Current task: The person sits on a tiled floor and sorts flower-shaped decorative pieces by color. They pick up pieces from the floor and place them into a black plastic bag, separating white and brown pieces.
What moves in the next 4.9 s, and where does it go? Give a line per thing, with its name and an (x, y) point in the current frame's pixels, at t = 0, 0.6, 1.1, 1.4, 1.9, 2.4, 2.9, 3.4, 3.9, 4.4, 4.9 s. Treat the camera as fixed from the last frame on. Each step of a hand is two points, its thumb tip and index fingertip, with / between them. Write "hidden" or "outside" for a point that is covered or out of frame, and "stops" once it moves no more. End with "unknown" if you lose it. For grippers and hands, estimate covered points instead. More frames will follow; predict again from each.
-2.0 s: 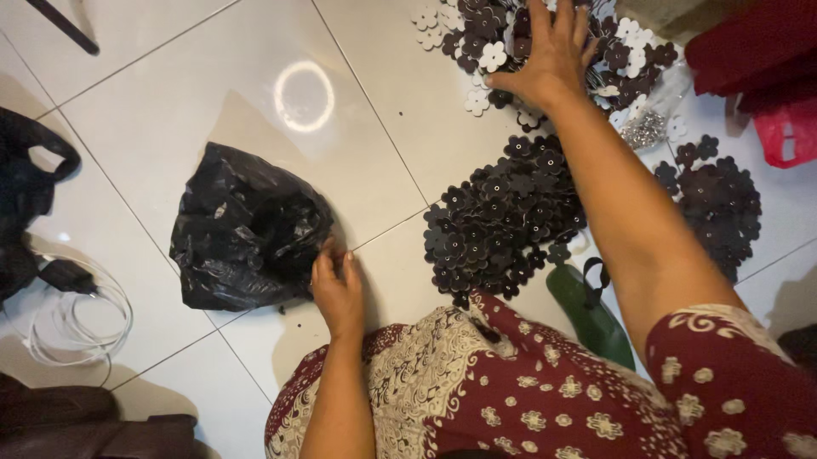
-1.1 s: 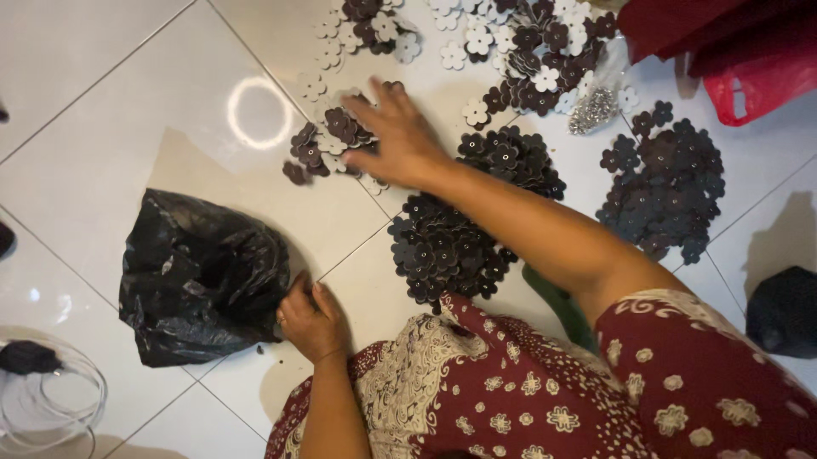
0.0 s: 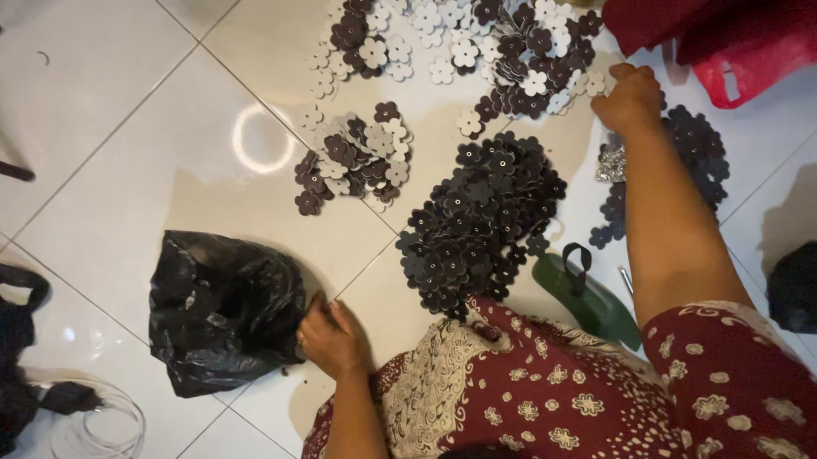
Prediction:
pile of brown and white flowers: (440, 79) (433, 73) (438, 75) (417, 80) (388, 97) (384, 110) (370, 117) (339, 144) stops
left hand: (336, 305)/(320, 298) (338, 304)/(320, 296) (338, 308)/(319, 301) (339, 308)/(319, 301) (340, 308)/(319, 299) (343, 306)/(324, 297) (342, 304)/(324, 296) (343, 305)/(324, 297) (346, 301)/(327, 294) (349, 299)/(327, 291) (363, 294)/(334, 285)
right hand: (590, 88)/(612, 50) (527, 56)/(538, 20) (552, 5)/outside (482, 10)/outside (382, 68)/(429, 31) (478, 124)/(488, 48) (420, 156)/(414, 99) (421, 160)/(407, 146) (445, 164)/(442, 148) (444, 138)/(442, 112) (438, 145)/(433, 118)

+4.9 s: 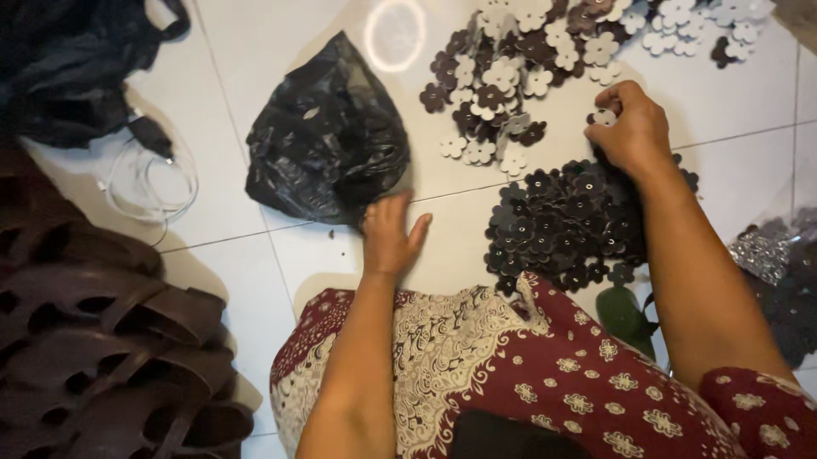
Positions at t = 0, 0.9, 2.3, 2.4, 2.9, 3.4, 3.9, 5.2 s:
black plastic bag: (328, 140) (381, 205) (370, 189) (376, 189) (401, 237) (383, 163) (402, 222) (354, 181)
left hand: (428, 217)/(408, 193) (339, 207)/(339, 191) (407, 236)/(412, 220) (412, 221)/(410, 207) (359, 209)/(320, 174) (329, 246)/(322, 201) (282, 221)/(313, 206) (302, 216)/(252, 207)
right hand: (585, 129)/(600, 101) (438, 182)/(409, 142) (413, 210)/(412, 195) (423, 220)/(426, 217) (472, 229)/(492, 176) (508, 108)/(503, 90) (494, 154)/(487, 164) (412, 201)/(375, 135)

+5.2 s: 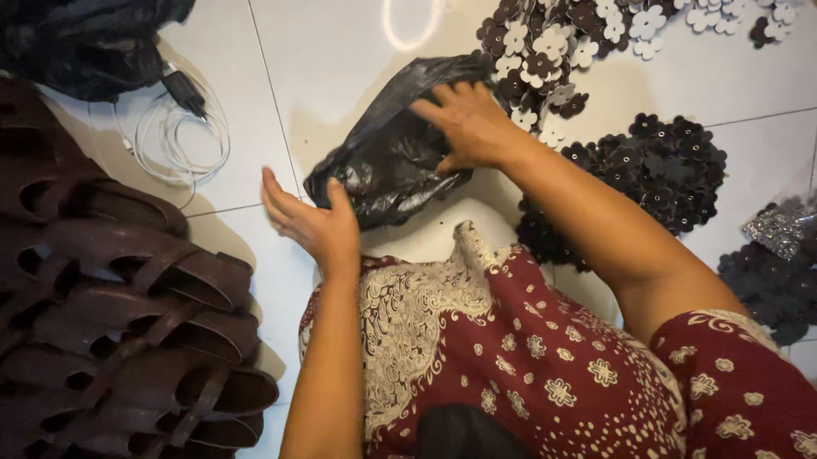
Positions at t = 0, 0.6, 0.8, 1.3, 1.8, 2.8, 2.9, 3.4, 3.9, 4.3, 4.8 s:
black plastic bag: (396, 147) (404, 137) (412, 148) (414, 163) (397, 143) (397, 138) (390, 130) (386, 117) stops
handful of brown and white flowers: hidden hidden hidden hidden hidden hidden hidden hidden (535, 69) (561, 50) (555, 96)
left hand: (336, 183)/(286, 172) (374, 158)/(350, 120) (379, 152)/(366, 143) (345, 131)/(359, 143) (436, 199)/(414, 184) (420, 171)/(389, 119) (406, 172)/(367, 122) (400, 133)/(360, 97) (468, 224)/(450, 181) (508, 338)/(517, 328) (456, 160)/(473, 136)
right hand: (443, 173)/(411, 103) (447, 149)/(444, 101) (459, 116)/(477, 73) (455, 117)/(463, 105) (460, 91)/(468, 92) (414, 129)/(401, 103) (410, 111)/(395, 87) (498, 137)/(522, 50) (508, 111)/(499, 38) (538, 46)/(544, 18) (540, 104)/(539, 74)

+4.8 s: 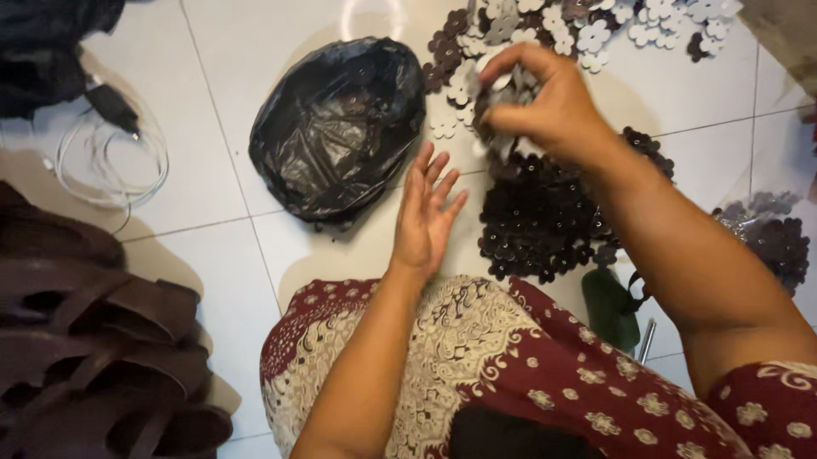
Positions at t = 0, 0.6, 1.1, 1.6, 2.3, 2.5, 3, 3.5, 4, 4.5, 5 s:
handful of brown and white flowers: (507, 108) (403, 224) (414, 206) (419, 214) (425, 223) (420, 226) (419, 216) (417, 210) (416, 200) (408, 199) (416, 203)
white flower piece: hidden hidden hidden hidden (413, 156) (412, 149) (388, 149) stops
brown flower piece: hidden hidden hidden hidden (417, 151) (388, 135) (366, 136) stops
left hand: (413, 174)/(431, 149) (370, 184)/(413, 163) (386, 181)/(426, 164) (399, 186)/(432, 171) (412, 191)/(440, 187) (405, 192)/(436, 187) (394, 183)/(430, 176) (391, 179)/(424, 168) (386, 173)/(417, 157) stops
right hand: (493, 117)/(490, 87) (416, 257)/(366, 188) (446, 197)/(434, 172) (452, 178)/(440, 147) (420, 159)/(416, 152) (424, 133)/(420, 112) (480, 200)/(477, 180) (478, 208)/(470, 188) (449, 208)/(451, 184) (422, 226)/(418, 207) (407, 194)/(399, 156)

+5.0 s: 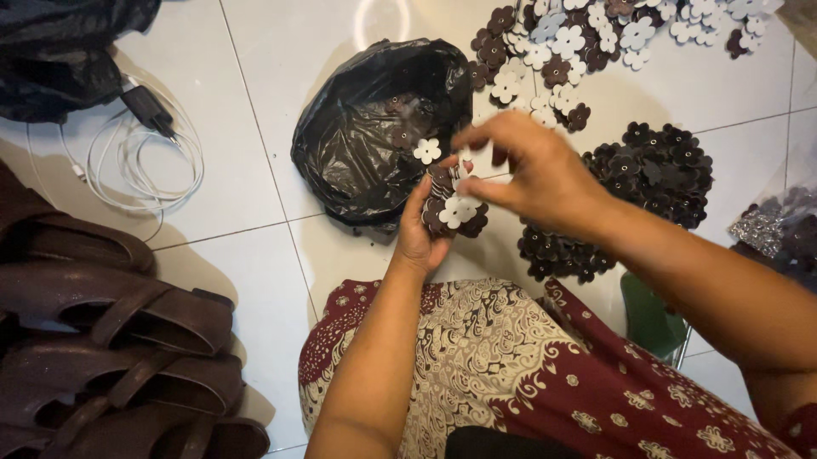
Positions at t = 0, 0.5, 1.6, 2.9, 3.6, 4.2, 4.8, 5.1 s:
white flower piece: (492, 182) (357, 95) stops
white flower piece: (457, 212) (464, 209) (414, 128) stops
brown flower piece: hidden hidden hidden (470, 176) (466, 170) (384, 146) stops
right hand: (460, 194)/(453, 156) (473, 214)/(467, 199) (480, 191)/(470, 174) (483, 180)/(479, 168) (479, 170)/(487, 161) (474, 213)/(468, 191) (475, 205)/(470, 169) (489, 183)/(485, 161)

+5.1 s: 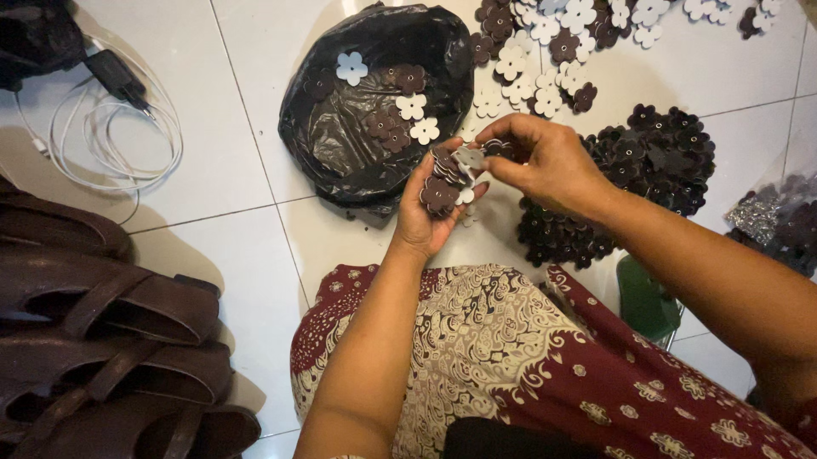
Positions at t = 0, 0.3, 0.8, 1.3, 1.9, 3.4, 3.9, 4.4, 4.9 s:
white flower piece: (470, 159) (466, 127) (305, 85) stops
white flower piece: hidden hidden hidden hidden (461, 164) (383, 63) stops
left hand: (425, 157)/(458, 142) (428, 157)/(458, 143) (437, 160)/(461, 142) (451, 162)/(462, 141) (450, 167)/(465, 147) (421, 162)/(442, 138) (428, 169)/(441, 128) (440, 163)/(448, 131) (437, 173)/(453, 135)
right hand: (490, 166)/(486, 143) (487, 135)/(483, 97) (483, 173)/(478, 150) (476, 173)/(479, 153) (467, 170)/(469, 149) (488, 213)/(472, 195) (474, 139)/(469, 113) (471, 169)/(460, 149) (481, 159)/(473, 152)

